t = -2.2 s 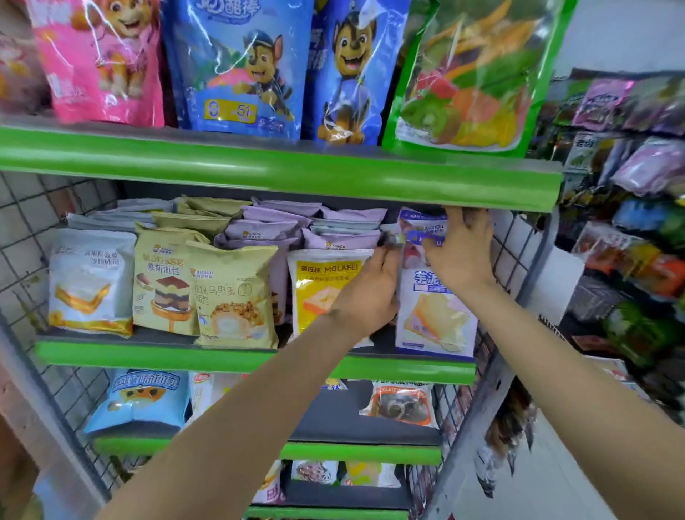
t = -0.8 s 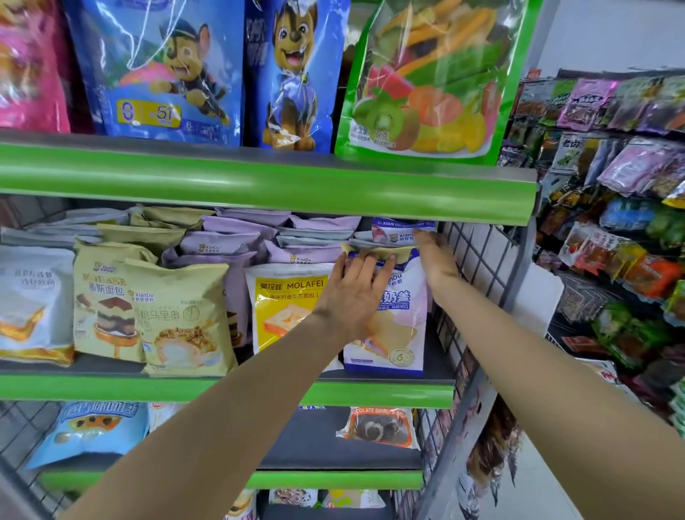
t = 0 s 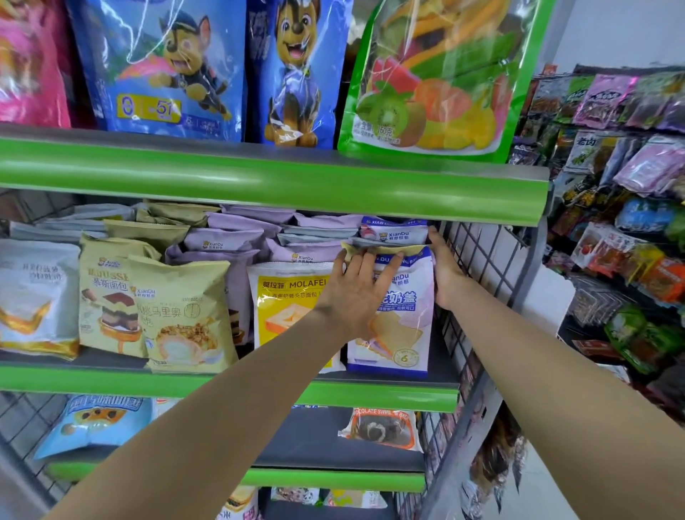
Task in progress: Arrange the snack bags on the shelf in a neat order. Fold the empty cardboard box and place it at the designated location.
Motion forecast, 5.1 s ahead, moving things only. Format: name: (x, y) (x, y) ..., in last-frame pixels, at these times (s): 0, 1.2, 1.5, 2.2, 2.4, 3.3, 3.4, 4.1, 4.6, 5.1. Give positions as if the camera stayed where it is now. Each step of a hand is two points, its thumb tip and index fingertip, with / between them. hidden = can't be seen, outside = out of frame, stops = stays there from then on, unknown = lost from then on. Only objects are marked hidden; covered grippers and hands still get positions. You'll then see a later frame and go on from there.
left hand: (378, 332)/(396, 245) (324, 348)/(344, 261) (306, 359)/(324, 262) (297, 333)/(302, 271) (285, 325)/(294, 297) outside outside unknown
right hand: (429, 225)/(400, 244) (366, 331)/(361, 246) (365, 302)/(350, 269) (353, 333)/(348, 276) (337, 323)/(319, 276) outside outside outside unknown

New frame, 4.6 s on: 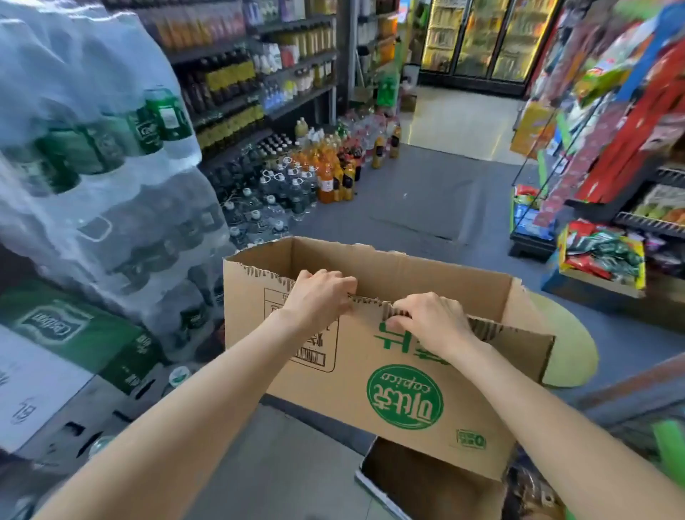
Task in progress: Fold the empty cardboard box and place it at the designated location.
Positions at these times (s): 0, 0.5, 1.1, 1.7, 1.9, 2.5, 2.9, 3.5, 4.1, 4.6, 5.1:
brown cardboard box with green round logo: (380, 343) (93, 377) outside outside outside (69, 340) stops
white and green C'estbon cardboard box: (428, 485) (428, 485) (428, 485) (428, 485) (428, 485) (428, 485) (428, 485) (440, 481) (396, 450) (314, 359) (115, 326)
left hand: (355, 301)/(353, 286) (59, 333)/(62, 317) outside outside outside (53, 326)/(68, 328) (280, 391)/(282, 393) (376, 492)/(384, 480) (373, 428)/(370, 412) (262, 346)/(262, 329) outside
right hand: (383, 311)/(391, 313) (107, 347)/(111, 346) outside outside outside (91, 339)/(86, 336) (319, 433)/(321, 424) (408, 519)/(407, 512) (391, 446)/(403, 456) (272, 349)/(289, 353) (7, 313)/(32, 297)

